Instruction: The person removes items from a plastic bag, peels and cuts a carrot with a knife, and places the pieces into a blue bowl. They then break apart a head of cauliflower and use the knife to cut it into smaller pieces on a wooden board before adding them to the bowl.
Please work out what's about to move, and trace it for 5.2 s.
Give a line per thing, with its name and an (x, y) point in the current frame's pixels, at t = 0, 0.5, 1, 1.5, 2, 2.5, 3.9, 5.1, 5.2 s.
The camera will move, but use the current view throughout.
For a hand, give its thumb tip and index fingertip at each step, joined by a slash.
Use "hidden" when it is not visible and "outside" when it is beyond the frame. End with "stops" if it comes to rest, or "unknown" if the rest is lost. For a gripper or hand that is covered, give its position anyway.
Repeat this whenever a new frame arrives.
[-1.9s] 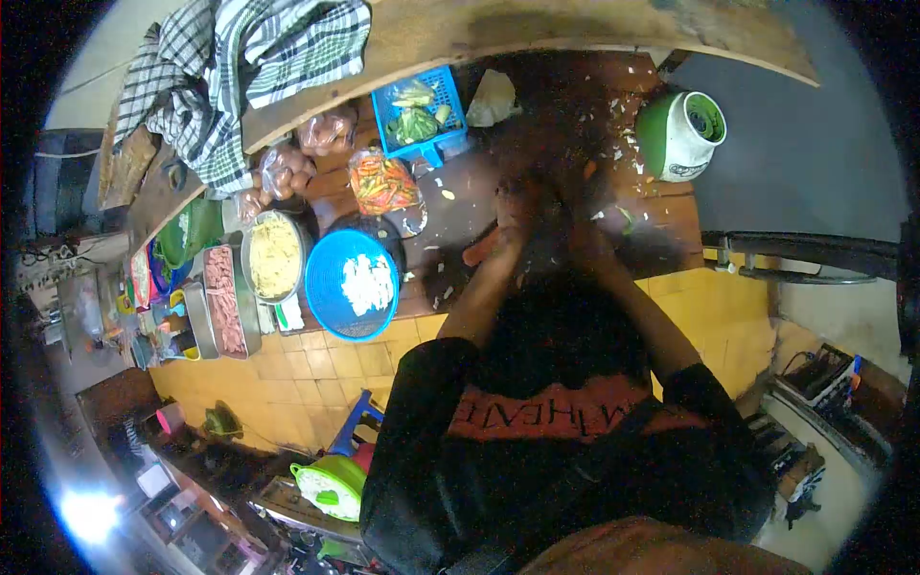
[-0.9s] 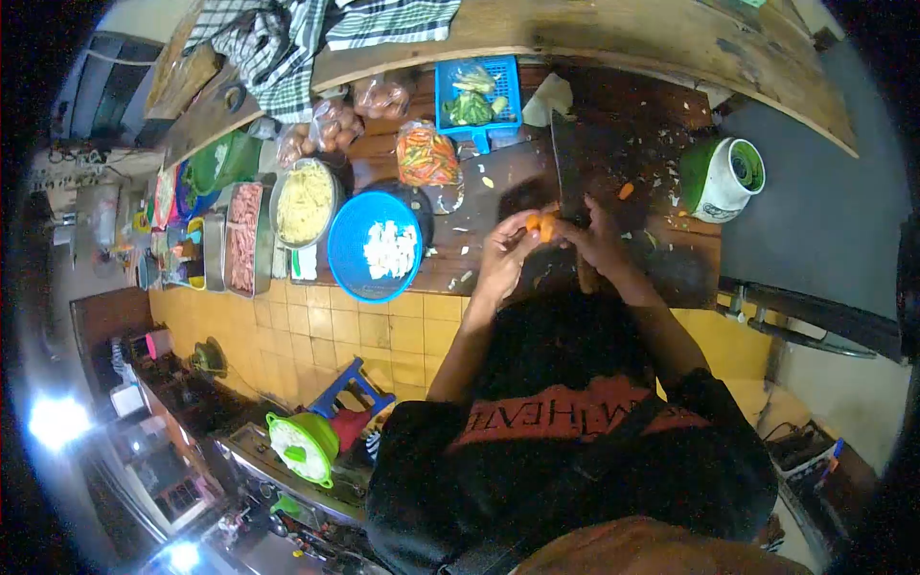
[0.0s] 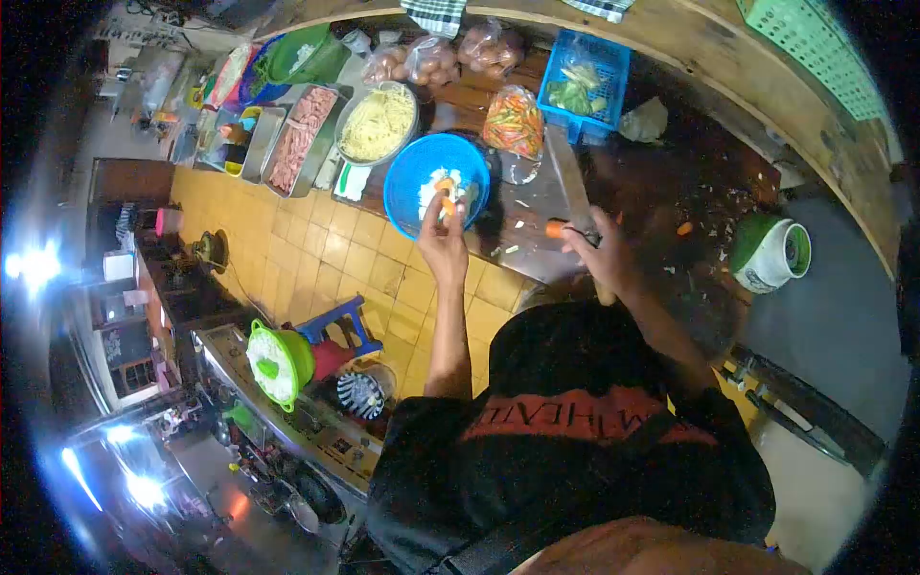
large kitchen knife with wooden handle: (575, 198) (572, 191) (573, 179) (502, 192) (556, 183) (500, 163) (626, 245) (616, 245) (617, 243)
peeled carrot: (596, 225) (596, 225) (596, 225) (596, 225) (596, 225) (596, 225) (580, 241) stops
carrot slice: hidden (545, 232) (494, 220) (462, 176) (462, 176) (462, 176) hidden hidden hidden
carrot slice: (555, 229) (555, 229) (560, 222) (496, 227) (543, 228) (475, 197) hidden hidden hidden
left hand: (467, 205)/(452, 188) (554, 242)/(554, 211) (497, 222)/(494, 209) (497, 236)/(492, 236) (537, 234)/(532, 222) (431, 208)/(423, 200) (624, 232)/(624, 225) stops
right hand: (566, 229)/(571, 214) (560, 227)/(562, 207) (563, 211)/(576, 186) (500, 229)/(498, 213) (550, 222)/(552, 205) (498, 197)/(497, 181) (626, 269)/(634, 251) (620, 269)/(622, 255) (622, 268)/(623, 254)

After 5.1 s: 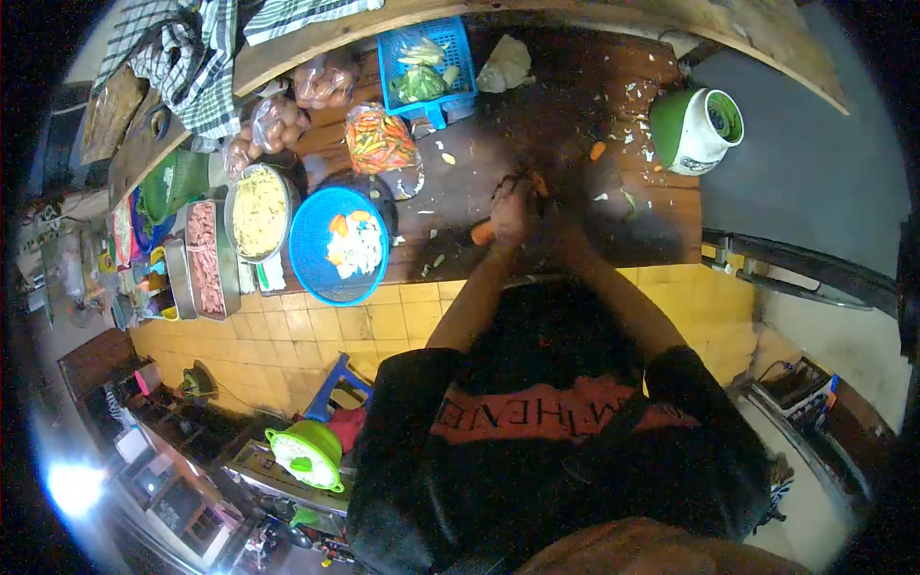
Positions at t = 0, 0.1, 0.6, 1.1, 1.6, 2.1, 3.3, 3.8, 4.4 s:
left hand: (534, 188)/(531, 177) (534, 189)/(530, 178) (532, 187)/(530, 176) (526, 190)/(521, 178) (523, 188)/(520, 172) (520, 186)/(520, 170) (517, 190)/(517, 179) stops

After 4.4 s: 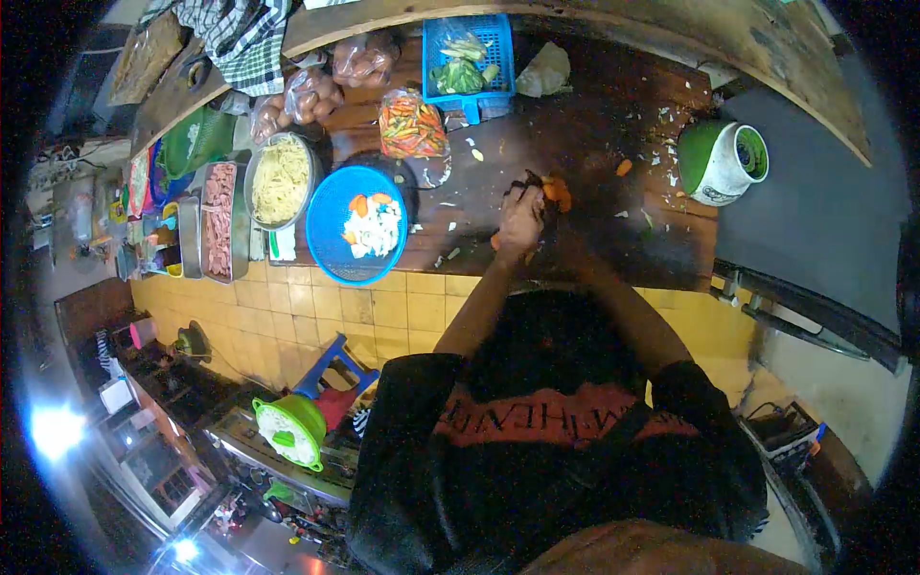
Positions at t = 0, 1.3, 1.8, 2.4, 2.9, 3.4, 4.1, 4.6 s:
peeled carrot: (500, 237) (502, 238) (500, 238) (531, 212) stops
left hand: (539, 193)/(538, 185) (537, 195)/(536, 188) (531, 197)/(532, 192) (532, 192)/(530, 192) (529, 195)/(529, 187) (526, 195)/(527, 188) (525, 204)/(523, 202) (526, 201)/(522, 199)

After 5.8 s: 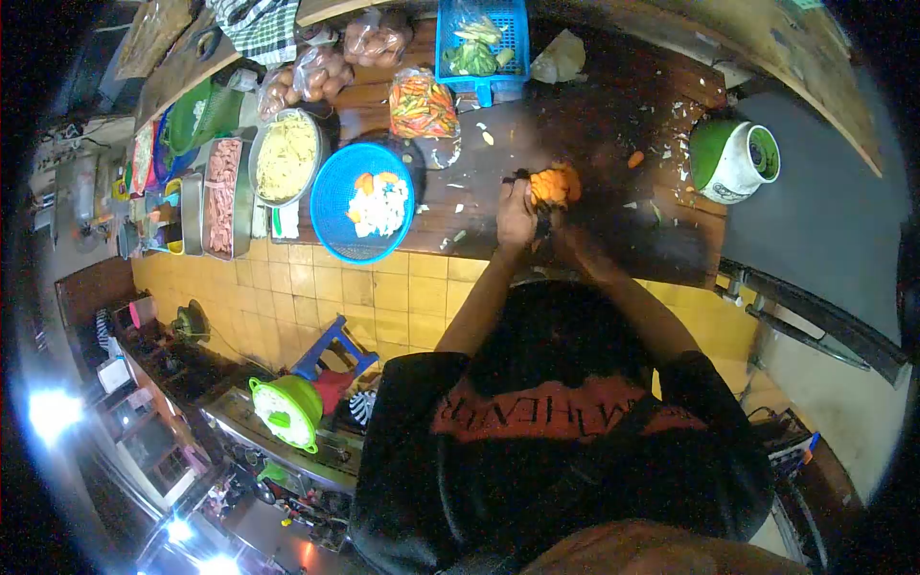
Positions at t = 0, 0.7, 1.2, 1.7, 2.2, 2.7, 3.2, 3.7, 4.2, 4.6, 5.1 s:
large kitchen knife with wooden handle: (539, 208) (531, 205) (603, 193) hidden hidden hidden hidden hidden hidden hidden hidden
peeled carrot: (529, 201) (519, 199) (511, 165) (514, 108) (516, 58) stops
pile of carrot slices: (555, 184) (555, 184) (555, 184) (555, 184) (571, 181) (562, 182) (473, 146) (366, 193) (362, 209) stops
pale green cabbage wedge: (559, 57) (559, 57) (559, 57) (559, 57) (559, 57) (559, 57) (559, 57) (559, 57) (565, 102) (568, 140) (570, 188)
left hand: (529, 187)/(528, 184) (513, 183)/(512, 184) (500, 138)/(498, 143) (512, 32)/(502, 33) (573, 187)/(572, 153) (569, 182)/(572, 170) (484, 138)/(478, 140) (359, 178)/(348, 188) (572, 90)/(570, 51) (590, 80)/(586, 37) (574, 197)/(588, 163)
right hand: (553, 223)/(558, 207) (551, 219)/(555, 219) (602, 216)/(608, 207) (614, 214)/(625, 205) (620, 215)/(629, 205) (619, 226)/(629, 205) (614, 230)/(630, 208) (603, 214)/(613, 198) (626, 216)/(640, 200) (642, 218)/(648, 210) (615, 215)/(621, 204)

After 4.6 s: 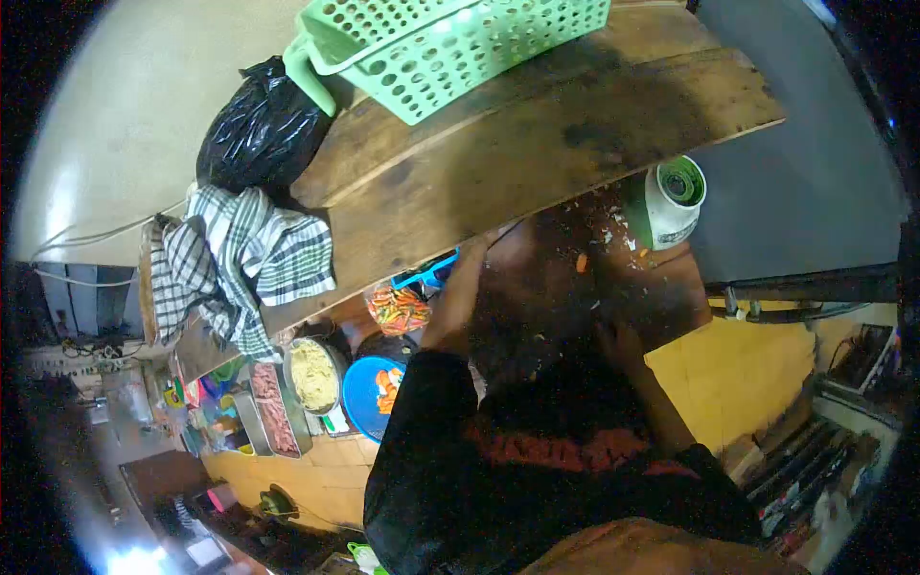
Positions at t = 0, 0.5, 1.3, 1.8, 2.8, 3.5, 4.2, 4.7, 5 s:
pale green cabbage wedge: (512, 293) (532, 328) (543, 321) (538, 320) (529, 326) (524, 323) (490, 331) (485, 339) (485, 339)
bunch of cut cabbage leaves: hidden hidden hidden (541, 311) (541, 311) (541, 311) (541, 311) (542, 300) (525, 292)
left hand: (505, 225)/(483, 188) (534, 338)/(532, 304) (539, 315)/(532, 306) (529, 313)/(521, 307) (524, 319)/(517, 312) (522, 319)/(515, 316) (511, 340)/(478, 323) (558, 283)/(551, 267) (541, 283)/(535, 267)
right hand: (599, 322)/(605, 307) (581, 326)/(583, 312) (575, 330)/(579, 319) (571, 326)/(572, 312) (569, 332)/(562, 321) (564, 339)/(557, 327) (570, 326)/(570, 312) (610, 321)/(614, 307) (617, 320)/(621, 306)

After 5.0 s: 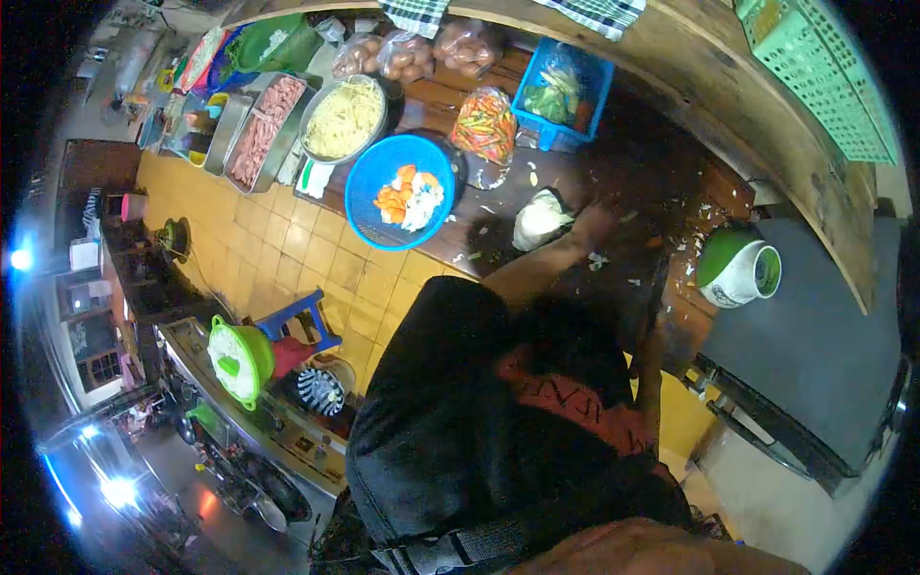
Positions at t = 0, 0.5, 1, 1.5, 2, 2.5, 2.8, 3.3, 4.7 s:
bunch of cut cabbage leaves: (604, 218) (392, 186) (412, 202) (424, 195) (423, 193) (417, 187) stops
cauliflower head with green leaves: hidden hidden hidden hidden hidden hidden hidden (583, 139) (365, 447)
left hand: (618, 226)/(626, 210) (393, 179)/(384, 165) (397, 184)/(385, 163) (426, 199)/(425, 173) (408, 196)/(402, 179) (403, 191)/(399, 179) (391, 207)/(401, 189) (444, 158)/(441, 144) (361, 446)/(337, 431)
right hand: (645, 308)/(653, 302) (634, 287)/(645, 279) (623, 290)/(638, 277) (611, 299)/(625, 282) (609, 268)/(624, 256) (593, 158)/(602, 133) (542, 107)/(545, 80) (604, 141)/(614, 115) (370, 438)/(360, 424)

